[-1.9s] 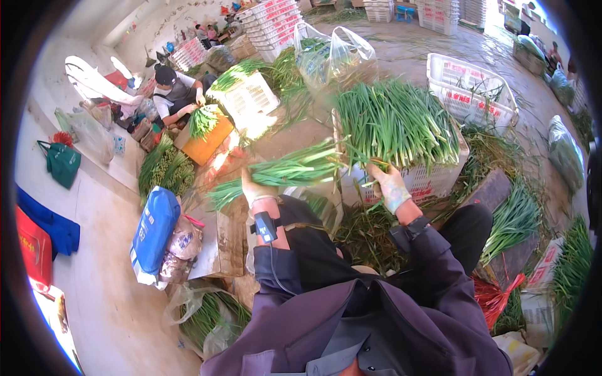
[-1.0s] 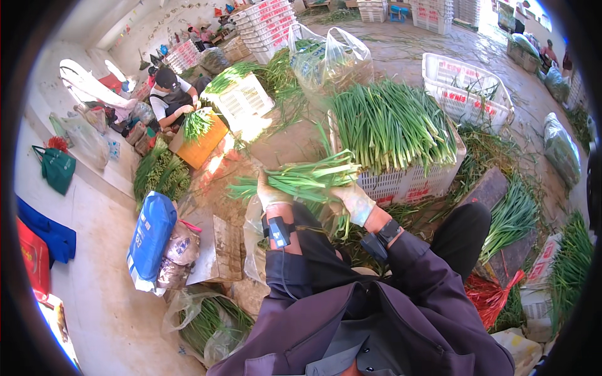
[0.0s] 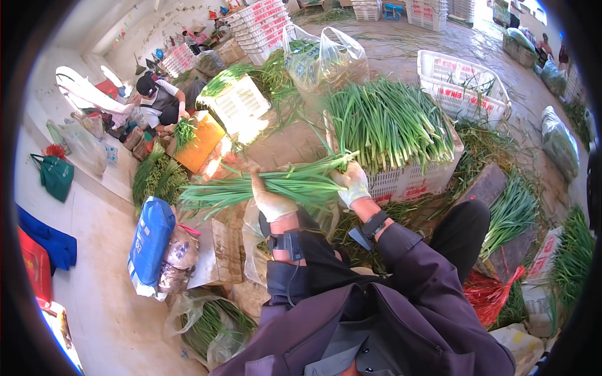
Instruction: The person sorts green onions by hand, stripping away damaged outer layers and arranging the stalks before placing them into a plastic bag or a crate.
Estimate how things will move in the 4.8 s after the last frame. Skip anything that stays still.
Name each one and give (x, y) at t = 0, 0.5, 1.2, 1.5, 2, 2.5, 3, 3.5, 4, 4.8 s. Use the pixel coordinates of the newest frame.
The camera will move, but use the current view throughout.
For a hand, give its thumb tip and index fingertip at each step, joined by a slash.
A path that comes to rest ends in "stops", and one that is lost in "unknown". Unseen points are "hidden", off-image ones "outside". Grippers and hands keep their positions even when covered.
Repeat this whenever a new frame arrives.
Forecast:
bunch of green onions: (277, 186) (260, 190) (258, 183) (274, 179) (253, 185) (270, 160) (376, 105) hidden hidden hidden
handful of stripped onion leaves: (340, 169) (375, 165) (388, 169) (333, 195) (401, 175) (473, 132) (498, 139) hidden hidden hidden
left hand: (252, 172)/(260, 169) (225, 182)/(236, 175) (217, 182)/(226, 171) (246, 169)/(257, 166) (225, 185)/(232, 176) (243, 142)/(253, 141) (381, 86)/(377, 89) (308, 109)/(305, 106) (288, 242)/(285, 241) (293, 240)/(271, 230)
right hand: (333, 170)/(344, 164) (369, 155)/(363, 156) (389, 152)/(387, 153) (323, 180)/(322, 183) (402, 162)/(399, 168) (478, 132)/(476, 126) (496, 147)/(510, 133) (445, 152)/(442, 148) (381, 207)/(372, 193) (381, 207)/(376, 198)

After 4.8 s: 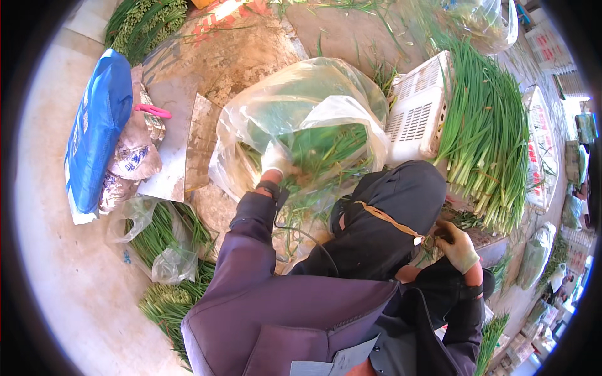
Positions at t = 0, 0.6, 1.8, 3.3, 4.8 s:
bunch of green onions: hidden (319, 151) (277, 147) hidden (472, 249)
left hand: (301, 170)/(278, 137) (299, 173)/(283, 137) (259, 152)/(275, 156) (482, 362)/(527, 329) (515, 258)/(518, 245)
right hand: (439, 243)/(440, 224) (428, 246)/(432, 228) (303, 179)/(304, 172) unknown

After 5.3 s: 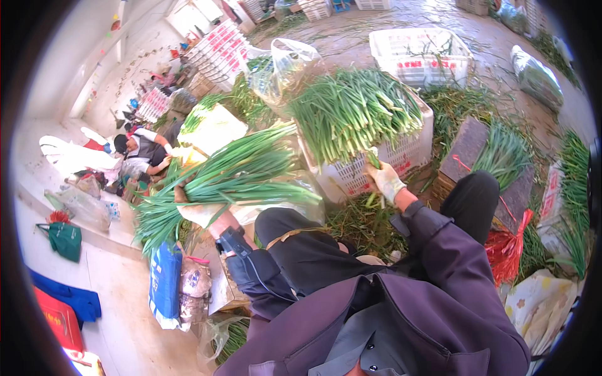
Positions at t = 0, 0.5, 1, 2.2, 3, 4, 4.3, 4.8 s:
bunch of green onions: (224, 179) (255, 177) (243, 186) (239, 187) (223, 162) (334, 123) (332, 116) hidden
handful of stripped onion leaves: (373, 167) (311, 145) (338, 163) (377, 150) (418, 146) (432, 128) (474, 58) hidden
left hand: (176, 189)/(181, 182) (253, 169)/(261, 155) (212, 188)/(219, 178) (189, 200)/(194, 191) (173, 164)/(183, 155) (327, 107)/(307, 109) (327, 122)/(313, 122) (322, 126)/(313, 119)
right hand: (367, 167)/(364, 169) (297, 153)/(311, 141) (325, 164)/(326, 151) (361, 138)/(359, 136) (409, 144)/(408, 146) (430, 116)/(426, 120) (472, 49)/(481, 56) (411, 202)/(412, 200)

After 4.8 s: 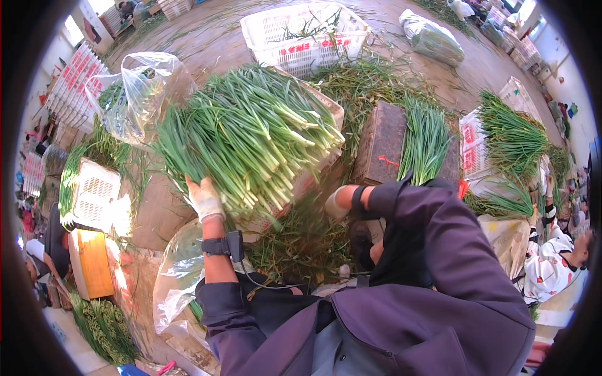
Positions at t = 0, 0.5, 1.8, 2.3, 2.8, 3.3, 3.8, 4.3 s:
loose onion leaf scrap: hidden (318, 186) (386, 110) (306, 49) hidden hidden hidden hidden
left hand: (203, 180)/(188, 171) (196, 159)/(180, 163) (178, 171)/(173, 176) (193, 180)/(179, 183) (219, 160)/(201, 162) (198, 185)/(174, 184) (156, 252)/(152, 240) (219, 327)/(214, 324)
right hand: (337, 219)/(335, 214) (321, 200)/(322, 199) (395, 111)/(394, 108) (300, 40)/(301, 39) (270, 125)/(268, 118) (261, 124)/(262, 108) (234, 213)/(240, 206) (318, 265)/(314, 258)

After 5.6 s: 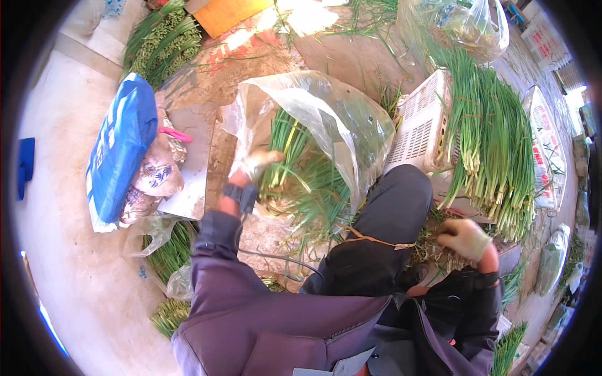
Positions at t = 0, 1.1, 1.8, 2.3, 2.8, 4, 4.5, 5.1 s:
bunch of green onions: (285, 150) (176, 93) (557, 213) (519, 217) (431, 90) (530, 158) (443, 75) (505, 162)
handful of stripped onion leaves: hidden hidden (558, 257) (521, 257) (511, 294) (522, 250) (497, 262) (485, 254)
left hand: (282, 155)/(282, 153) (132, 209)/(237, 74) (571, 182)/(572, 157) (531, 199)/(530, 182) (414, 12)/(424, 9) outside outside (423, 61)/(441, 52)
right hand: (441, 240)/(440, 233) (299, 217)/(296, 129) (556, 265)/(562, 236) (525, 256)/(526, 244) (533, 293)/(527, 295) (525, 250)/(528, 224) (511, 250)/(509, 244) (523, 233)/(523, 223)

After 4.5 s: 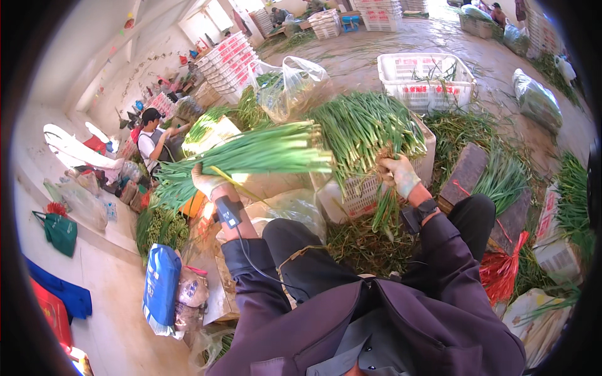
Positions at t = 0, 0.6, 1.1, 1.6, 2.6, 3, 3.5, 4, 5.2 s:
bunch of green onions: (243, 160) (283, 153) (298, 162) (278, 184) (313, 183) (304, 176) (297, 178) (296, 180) (288, 184)
handful of stripped onion leaves: (386, 179) (352, 185) (374, 192) (474, 107) hidden hidden hidden hidden hidden
handful of stripped onion leaves: hidden hidden hidden hidden hidden (330, 165) (311, 166) (307, 172) (456, 76)
left hand: (200, 159)/(206, 150) (229, 165)/(238, 154) (244, 164)/(256, 149) (228, 189)/(234, 178) (268, 166)/(271, 155) (278, 168)/(277, 150) (282, 173)/(280, 158) (277, 175)/(286, 162) (240, 182)/(242, 180)
right hand: (380, 162)/(376, 162) (354, 150)/(348, 147) (360, 156)/(346, 154) (483, 83)/(479, 79) (378, 159)/(374, 154) (348, 169)/(346, 163) (318, 173)/(317, 163) (311, 183)/(313, 165) (456, 60)/(457, 64)

